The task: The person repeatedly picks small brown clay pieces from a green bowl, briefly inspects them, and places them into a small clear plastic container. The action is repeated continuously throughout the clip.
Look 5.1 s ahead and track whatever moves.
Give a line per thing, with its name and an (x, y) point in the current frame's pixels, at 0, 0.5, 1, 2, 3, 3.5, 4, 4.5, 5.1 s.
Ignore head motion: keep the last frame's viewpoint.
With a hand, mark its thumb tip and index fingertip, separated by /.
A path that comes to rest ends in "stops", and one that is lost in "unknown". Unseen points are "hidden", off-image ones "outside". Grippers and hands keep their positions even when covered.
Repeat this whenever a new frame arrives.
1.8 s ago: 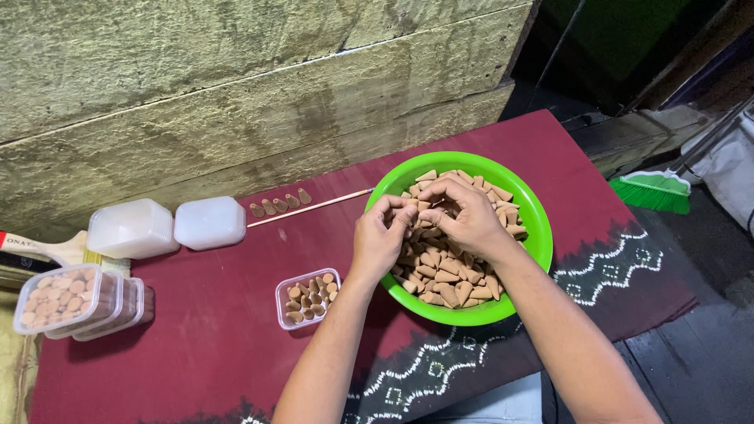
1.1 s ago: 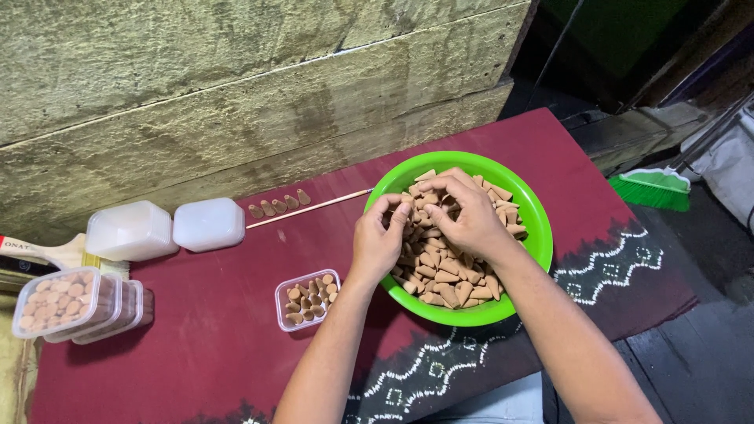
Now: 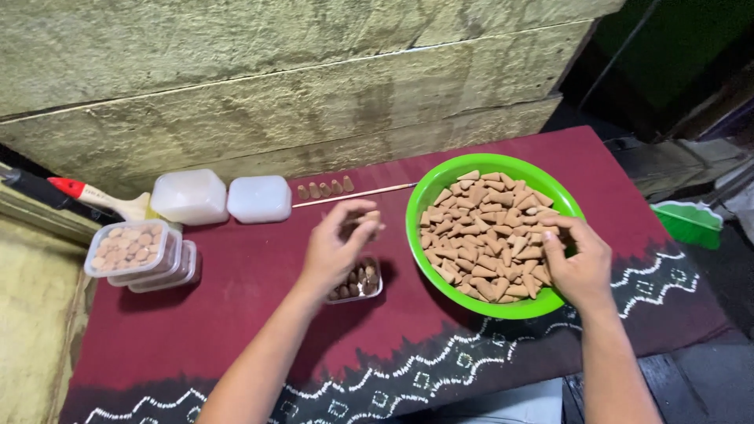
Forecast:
small brown clay cone: (371, 218) (340, 260) (340, 262) (343, 263) hidden hidden hidden hidden hidden
small brown clay cone: (545, 230) (542, 229) (540, 230) (540, 232) (542, 232) (537, 228) (525, 225) (526, 227) (513, 234)
small brown clay cone: hidden hidden hidden hidden hidden hidden hidden (453, 217) (480, 227)
left hand: (373, 221)/(373, 204) (339, 265)/(340, 259) (340, 266)/(336, 264) (344, 270)/(336, 267) (344, 267)/(337, 267) (341, 260)/(341, 268) (429, 256)/(433, 243) (451, 224)/(456, 209) (478, 225)/(486, 208)
right hand: (546, 230)/(542, 219) (545, 229)/(543, 219) (543, 229)/(541, 221) (542, 230)/(540, 221) (544, 232)/(542, 223) (542, 232)/(542, 216) (529, 229)/(526, 216) (532, 232)/(526, 219) (522, 236)/(523, 216)

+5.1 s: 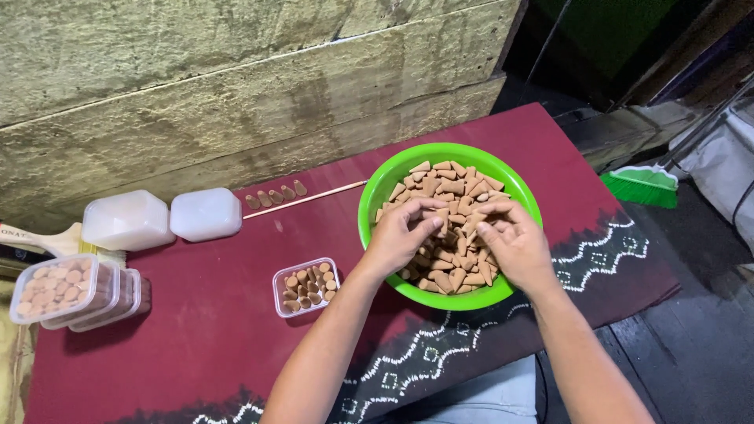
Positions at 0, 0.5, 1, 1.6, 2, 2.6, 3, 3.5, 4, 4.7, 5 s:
small brown clay cone: (474, 223) (465, 229) (462, 232) (463, 232) (463, 232) (464, 236) (464, 234) (463, 233) (465, 232) (470, 228) (480, 223)
small brown clay cone: (441, 219) (448, 229) (449, 230) (450, 230) (451, 230) (452, 235) (452, 232) (452, 229) (452, 229) (446, 222) (376, 223)
left hand: (439, 218)/(444, 199) (443, 227)/(452, 208) (447, 235)/(454, 213) (453, 238)/(456, 215) (454, 242)/(454, 219) (456, 246)/(450, 222) (456, 241)/(455, 221) (457, 234)/(464, 215) (451, 236)/(459, 212) (447, 229)/(448, 207) (378, 232)/(378, 213)
right hand: (483, 224)/(481, 204) (468, 238)/(469, 213) (466, 237)/(465, 215) (462, 242)/(461, 218) (465, 238)/(461, 219) (464, 243)/(465, 225) (466, 241)/(465, 221) (466, 237)/(463, 217) (467, 237)/(466, 213) (479, 232)/(475, 211) (485, 227)/(482, 205)

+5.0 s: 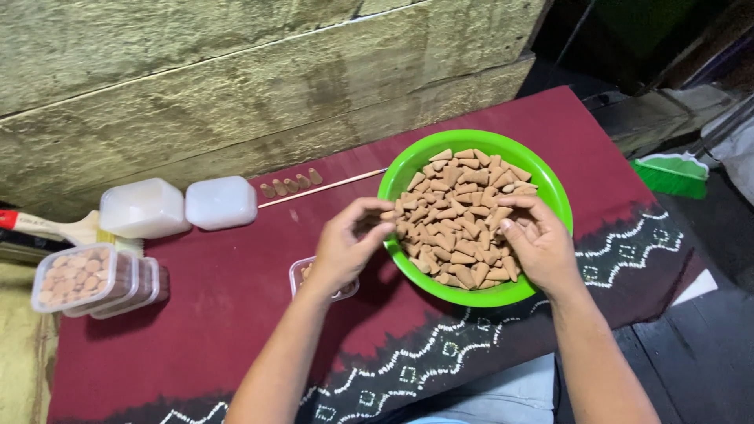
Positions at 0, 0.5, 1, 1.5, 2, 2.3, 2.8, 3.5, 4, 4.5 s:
small brown clay cone: (500, 217) (508, 215) (505, 217) (506, 219) (506, 220) (510, 220) (506, 221) (497, 227) (562, 222) (556, 221)
small brown clay cone: (390, 216) (314, 260) (328, 267) (331, 269) hidden hidden hidden hidden hidden hidden
left hand: (392, 225)/(392, 205) (317, 265)/(316, 255) (327, 271)/(323, 267) (334, 274)/(324, 271) (324, 280)/(326, 268) (325, 269)/(314, 278) (313, 279)/(323, 268) (369, 275)/(380, 273) (510, 278)/(516, 251) (435, 232)/(439, 222)
right hand: (505, 221)/(502, 197) (512, 222)/(510, 201) (508, 224)/(508, 204) (508, 225)/(508, 204) (510, 226)/(509, 205) (509, 227)/(513, 207) (507, 225)/(511, 206) (500, 231)/(504, 217) (581, 222)/(573, 216) (570, 221)/(565, 216)

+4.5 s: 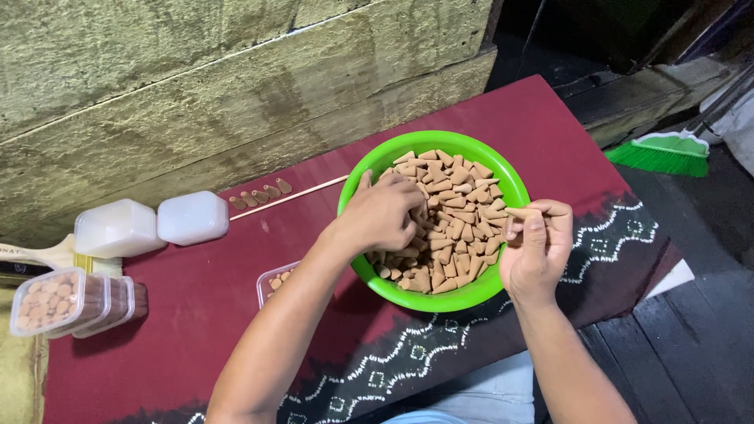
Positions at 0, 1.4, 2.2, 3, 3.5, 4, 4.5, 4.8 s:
small brown clay cone: (522, 213) (514, 213) (447, 212) hidden hidden hidden hidden hidden
small brown clay cone: hidden (391, 223) (373, 204) (353, 195) stops
left hand: (408, 229)/(413, 219) (382, 226)/(379, 226) (375, 210)/(379, 198) (350, 203)/(353, 199) stops
right hand: (536, 213)/(531, 207) (521, 214)/(530, 205) (441, 228)/(462, 241) (413, 270)/(399, 247) (395, 260)/(378, 235) (403, 212)/(387, 197) (431, 219)/(436, 180) (397, 260)/(395, 220)

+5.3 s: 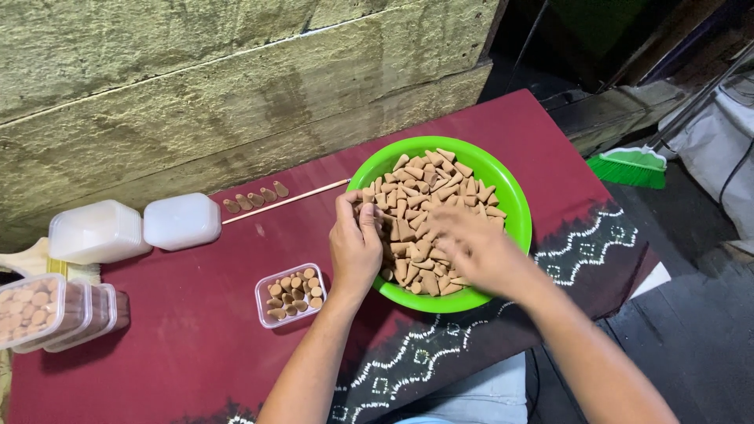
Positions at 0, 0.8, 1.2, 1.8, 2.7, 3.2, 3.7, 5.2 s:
small brown clay cone: (366, 197) (370, 197) (369, 198) (372, 199) (373, 201) (374, 201) (370, 199) (407, 144)
left hand: (365, 205)/(367, 198) (370, 206)/(371, 200) (367, 206)/(368, 199) (372, 209)/(375, 202) (372, 209)/(372, 201) (372, 209)/(374, 200) (368, 207)/(369, 199) (406, 149)/(408, 134)
right hand: (444, 243)/(426, 230) (427, 247)/(416, 244) (402, 203)/(402, 180) (438, 285)/(431, 243) (438, 227)/(427, 215) (429, 254)/(432, 234) (392, 280)/(383, 252) (439, 148)/(433, 123)

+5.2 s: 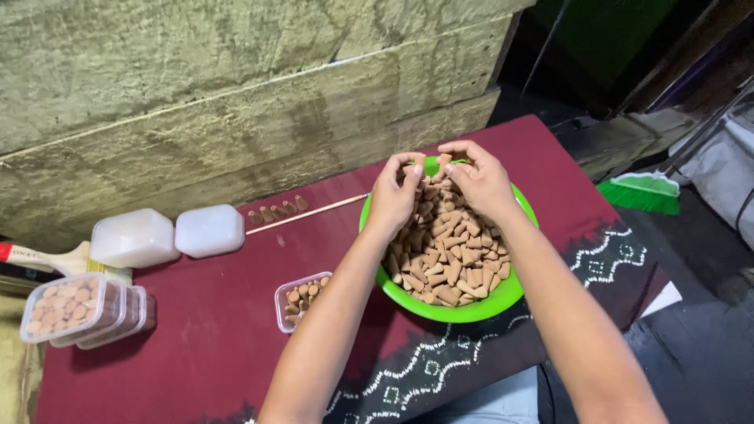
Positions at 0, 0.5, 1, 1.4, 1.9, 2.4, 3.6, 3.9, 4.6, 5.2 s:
small brown clay cone: (418, 164) (426, 167) (426, 171) (428, 174) (431, 175) (431, 176) (428, 177) (428, 177) (424, 173) (285, 243)
small brown clay cone: (444, 163) (442, 168) (436, 176) (437, 175) (440, 176) (441, 176) (439, 177) (438, 176) (443, 175) hidden
left hand: (418, 168)/(419, 155) (425, 173)/(432, 152) (425, 177)/(432, 157) (425, 180)/(431, 157) (428, 177)/(435, 156) (423, 175)/(433, 158) (431, 180)/(429, 163) (434, 183)/(426, 169) (427, 178)/(425, 162) (288, 247)/(284, 230)
right hand: (448, 168)/(443, 145) (442, 184)/(440, 153) (443, 174)/(438, 159) (443, 176)/(439, 159) (441, 178)/(441, 160) (438, 178)/(440, 161) (440, 178)/(440, 162) (439, 177)/(440, 163) (443, 180)/(441, 166) (440, 192)/(427, 184)

